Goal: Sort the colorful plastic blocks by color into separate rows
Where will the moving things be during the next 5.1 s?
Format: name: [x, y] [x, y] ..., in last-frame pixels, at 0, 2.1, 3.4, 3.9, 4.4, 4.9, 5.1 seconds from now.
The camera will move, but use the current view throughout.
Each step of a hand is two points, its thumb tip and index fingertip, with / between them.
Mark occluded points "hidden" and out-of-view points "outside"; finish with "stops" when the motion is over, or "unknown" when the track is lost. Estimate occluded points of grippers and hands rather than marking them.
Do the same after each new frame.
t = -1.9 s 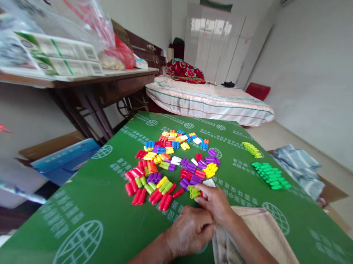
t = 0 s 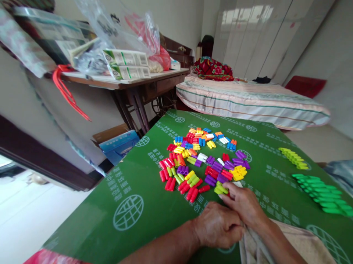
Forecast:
lime green plastic block: [221, 189] [272, 144] [278, 145] stops
right hand: [221, 195]/[220, 191] [272, 148]/[270, 144] [281, 149]/[275, 143] [285, 146]/[277, 141] [264, 143]/[260, 141] [217, 169]/[215, 171] [199, 178]/[197, 181]

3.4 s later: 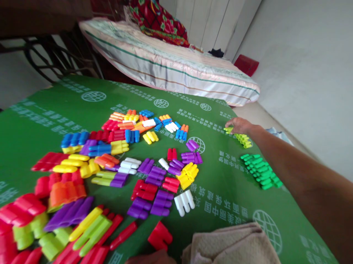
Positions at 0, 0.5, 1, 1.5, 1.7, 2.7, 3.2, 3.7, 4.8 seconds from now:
lime green two-prong block: [92, 235] [92, 235] [92, 235] [92, 235] [91, 246] [242, 124] hidden hidden hidden
right hand: [231, 134]/[226, 128] [234, 131]/[228, 125] [217, 132]/[213, 129] [148, 201]/[145, 204] [104, 242]/[102, 247] [232, 136]/[231, 137] [258, 123]/[260, 123] [237, 147]/[238, 148] [104, 196]/[105, 191]

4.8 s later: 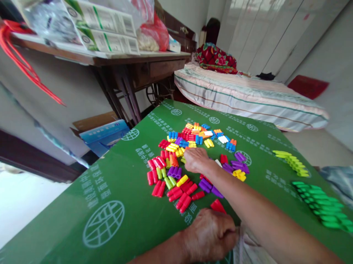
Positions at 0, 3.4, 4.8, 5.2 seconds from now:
lime green plastic block: [184, 159] [280, 156] hidden hidden
left hand: [232, 240]/[225, 244] [217, 195]/[219, 191] unknown
right hand: [186, 165]/[185, 163] [276, 159]/[275, 154] unknown

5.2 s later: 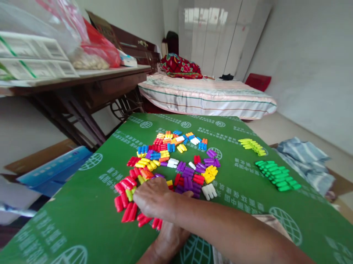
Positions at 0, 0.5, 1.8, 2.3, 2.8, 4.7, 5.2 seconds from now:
lime green plastic block: [141, 179] [141, 179] [141, 179] [141, 179] [141, 179] [150, 183] [150, 182]
left hand: [190, 210]/[191, 198] [195, 203]/[197, 204] [194, 204]/[195, 193] [194, 203]/[195, 193] [194, 202]/[195, 193] [199, 219]/[199, 213] [197, 218]/[199, 213]

